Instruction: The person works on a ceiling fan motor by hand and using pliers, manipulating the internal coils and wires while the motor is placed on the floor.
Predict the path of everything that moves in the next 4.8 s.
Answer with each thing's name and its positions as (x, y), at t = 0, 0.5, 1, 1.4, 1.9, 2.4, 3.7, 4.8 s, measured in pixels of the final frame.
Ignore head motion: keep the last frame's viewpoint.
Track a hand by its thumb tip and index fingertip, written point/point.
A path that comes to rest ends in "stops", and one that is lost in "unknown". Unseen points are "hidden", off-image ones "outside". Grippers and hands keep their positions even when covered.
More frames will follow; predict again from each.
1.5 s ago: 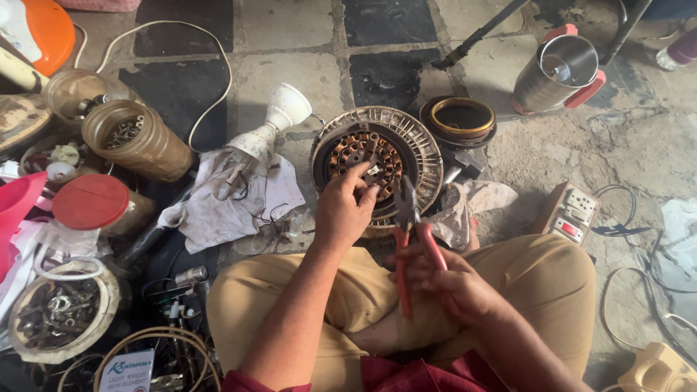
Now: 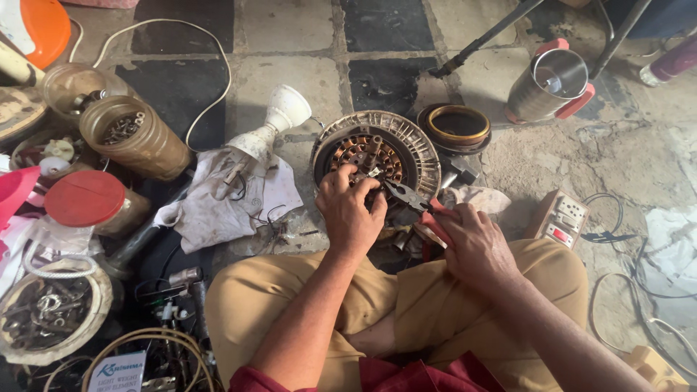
red-handled pliers: (428, 212) (426, 213) (429, 212) (429, 215) (454, 202) (412, 251) (408, 236) (404, 238)
right hand: (453, 245)/(435, 216) (451, 242)/(436, 217) (455, 245)/(437, 211) (447, 244)/(436, 221) (449, 247)/(440, 217) (439, 297)/(407, 262) (438, 273)/(415, 252) (426, 278)/(407, 254)

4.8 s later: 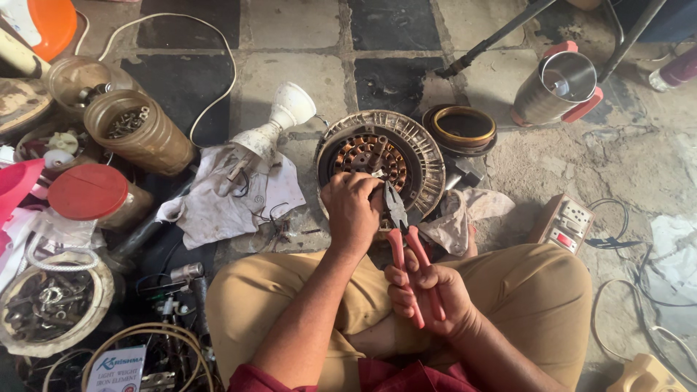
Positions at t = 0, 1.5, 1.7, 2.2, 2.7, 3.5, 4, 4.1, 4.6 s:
red-handled pliers: (406, 240) (435, 188) (434, 179) stops
ceiling fan motor with copper coils: (376, 170) (372, 176) (376, 174) (376, 174) (376, 174) (376, 174) (376, 174) (374, 180) (363, 177)
left hand: (373, 200)/(378, 182) (373, 181)/(368, 182) (352, 171)/(347, 169) (371, 196)/(365, 190) (356, 183)/(353, 183) (377, 193)/(374, 187) (369, 205)/(348, 175) (373, 206)/(357, 183) (366, 197)/(358, 192)
right hand: (427, 281)/(409, 256) (452, 217)/(450, 206) (449, 208)/(445, 189) (437, 206)/(436, 170) (412, 214)/(423, 194) (408, 219)/(416, 205) (407, 229)/(420, 207) (407, 230)/(417, 209) (423, 215)/(422, 215)

